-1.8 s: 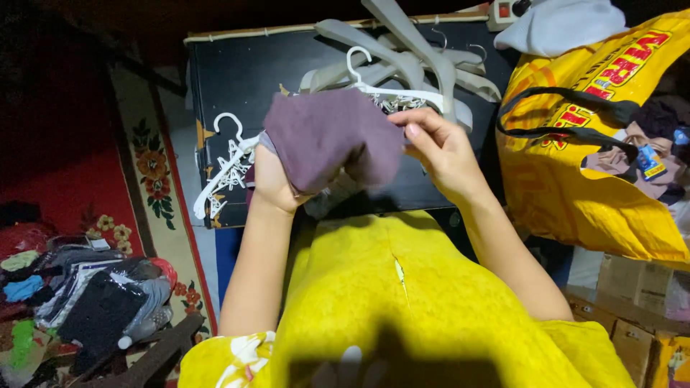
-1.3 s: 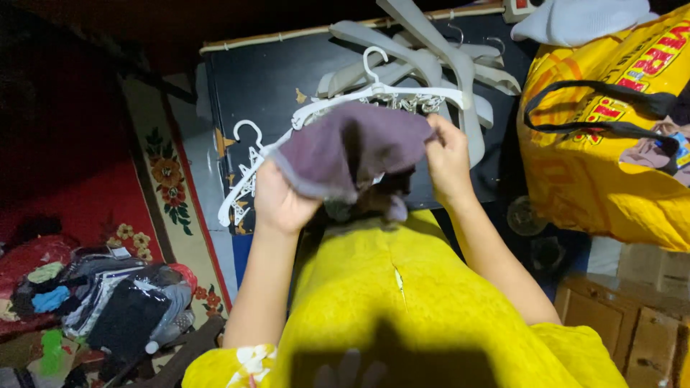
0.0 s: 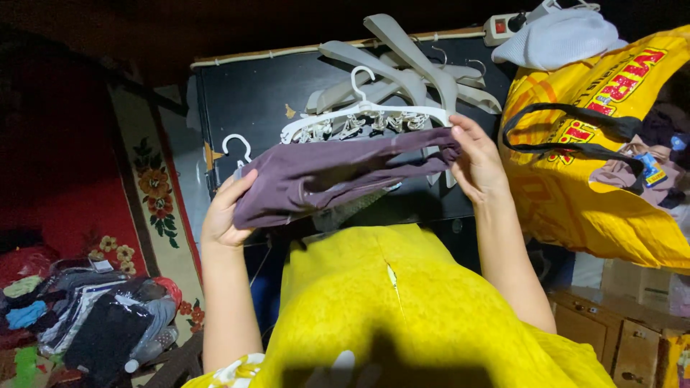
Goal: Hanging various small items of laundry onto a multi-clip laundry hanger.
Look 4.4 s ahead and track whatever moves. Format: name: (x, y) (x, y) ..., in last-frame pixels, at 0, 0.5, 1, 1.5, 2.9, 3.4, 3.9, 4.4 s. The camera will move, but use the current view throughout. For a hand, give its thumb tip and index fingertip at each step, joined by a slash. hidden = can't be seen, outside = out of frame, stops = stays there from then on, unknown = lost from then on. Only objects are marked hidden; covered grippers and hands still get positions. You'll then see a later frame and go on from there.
mauve underwear: (343, 175) (401, 156) (510, 117) (395, 205) (352, 192) (354, 192) (356, 200) (369, 187)
left hand: (251, 174)/(266, 161) (378, 179)/(383, 168) (508, 148)/(503, 138) (375, 192)/(365, 194) (344, 169)/(336, 160) (347, 165)/(341, 155) (345, 167)/(336, 155) (344, 160)/(336, 143)
right hand: (461, 129)/(456, 119) (424, 144)/(423, 111) (486, 137)/(486, 123) (409, 196)/(398, 191) (352, 137)/(355, 151) (355, 138)/(349, 151) (394, 141)/(388, 136) (685, 187)/(679, 184)

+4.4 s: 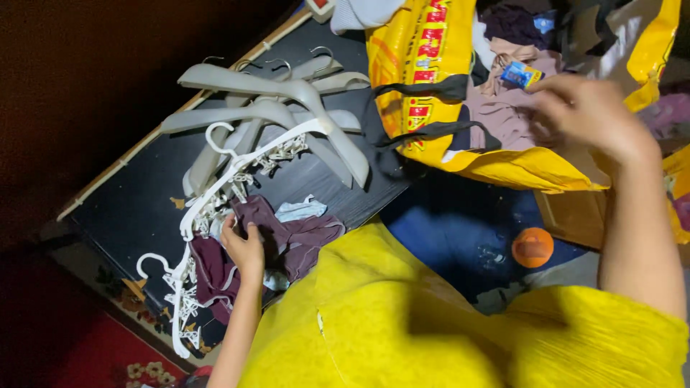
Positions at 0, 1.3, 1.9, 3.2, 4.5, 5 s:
dark brown underwear: hidden hidden outside (190, 316) (262, 285) (246, 301)
left hand: (250, 224)/(231, 215) (242, 230)/(237, 221) (223, 253)/(218, 242) (92, 369)/(69, 323) (231, 293)/(241, 284) (220, 279)/(249, 265)
right hand: (541, 89)/(537, 85) (457, 98)/(463, 92) outside (321, 288)/(319, 274) (234, 245)/(220, 235) (222, 324)/(226, 325)

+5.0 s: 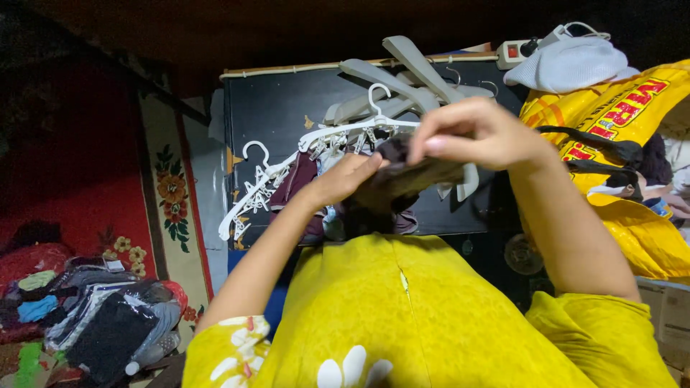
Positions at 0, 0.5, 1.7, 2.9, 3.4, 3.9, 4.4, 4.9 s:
dark brown underwear: (399, 178) (413, 165) (387, 147) (373, 205) (383, 207) (366, 206) (366, 207) (360, 211)
left hand: (378, 158)/(378, 175) (350, 192)/(335, 184) (274, 181)/(277, 173) (370, 188)/(368, 158) (381, 199)/(375, 194) stops
right hand: (431, 154)/(419, 161) (479, 126)/(465, 122) (470, 173)/(466, 162) (385, 185)/(388, 176) (381, 147)/(383, 138) (366, 150)/(375, 151) (385, 152)/(385, 148) (352, 144)/(365, 152)

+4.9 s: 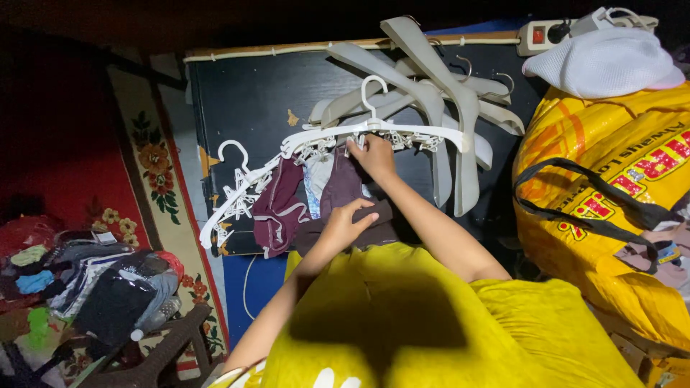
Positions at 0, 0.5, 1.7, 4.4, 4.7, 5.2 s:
dark brown underwear: (356, 228) (362, 210) (364, 212) (369, 274) stops
dark purple lace underwear: hidden hidden hidden outside (612, 298) (370, 274)
left hand: (376, 216)/(372, 208) (355, 175)/(352, 171) (351, 166)/(346, 163) (586, 265)/(601, 236) (512, 270)/(498, 259) (234, 304)/(272, 304)
right hand: (347, 140)/(363, 146) (360, 144)/(352, 152) (360, 155)/(355, 158) outside outside (468, 254)/(480, 220)

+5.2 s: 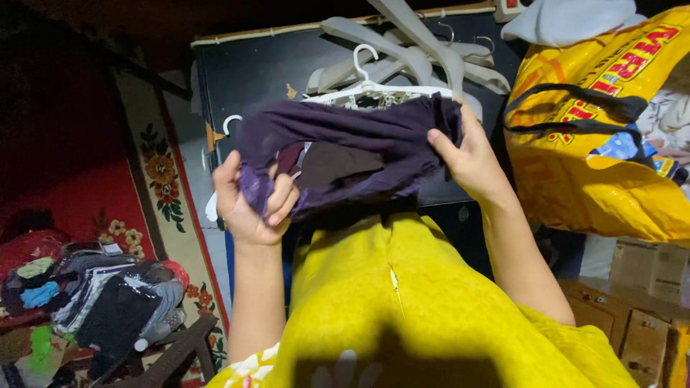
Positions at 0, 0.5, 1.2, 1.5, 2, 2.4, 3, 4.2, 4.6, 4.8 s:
dark purple lace underwear: (345, 140) (324, 149) (325, 142) (337, 131) (300, 130) (286, 128) (354, 196) (351, 177) stops
left hand: (229, 153)/(261, 150) (155, 145)/(174, 169) (268, 158)/(263, 151) (329, 120)/(317, 100) (227, 146)/(218, 155) (83, 120)/(97, 133) (271, 212)/(257, 202) (308, 248)/(316, 228) (315, 227)/(321, 214) (323, 170)/(322, 161)
right hand: (429, 134)/(435, 102) (466, 121)/(432, 112) (392, 154)/(375, 103) (384, 124)/(369, 126) (385, 82)/(390, 79) (422, 99)/(439, 97) (448, 183)/(450, 172) (397, 209)/(403, 201) (347, 145)/(354, 146) (342, 146)/(354, 155)

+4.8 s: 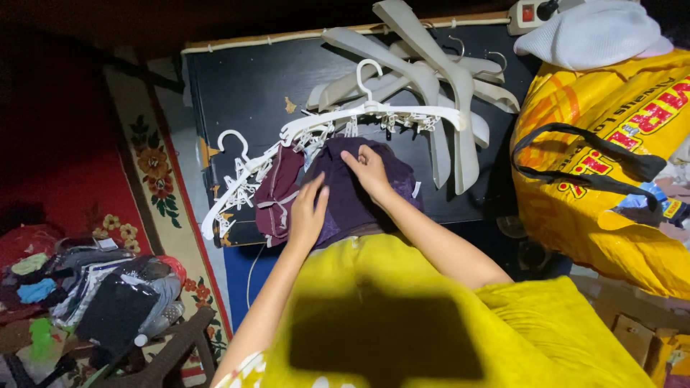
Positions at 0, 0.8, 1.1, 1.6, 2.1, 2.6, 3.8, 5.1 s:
dark purple lace underwear: (356, 192) (367, 193) (367, 194) (369, 194) (371, 192) (374, 193) (385, 193) (431, 197)
left hand: (325, 190)/(324, 178) (365, 165)/(357, 160) (367, 171)/(356, 160) (365, 161)/(353, 157) (375, 158)/(362, 154) (380, 162)/(377, 157) (377, 140)/(376, 143) (400, 179)/(399, 164)
right hand: (345, 155)/(357, 164) (388, 159)/(395, 164) (386, 140)/(399, 115) (389, 131)/(396, 126) (382, 133)/(394, 119) (388, 131)/(393, 130) (391, 133)/(393, 131) unknown

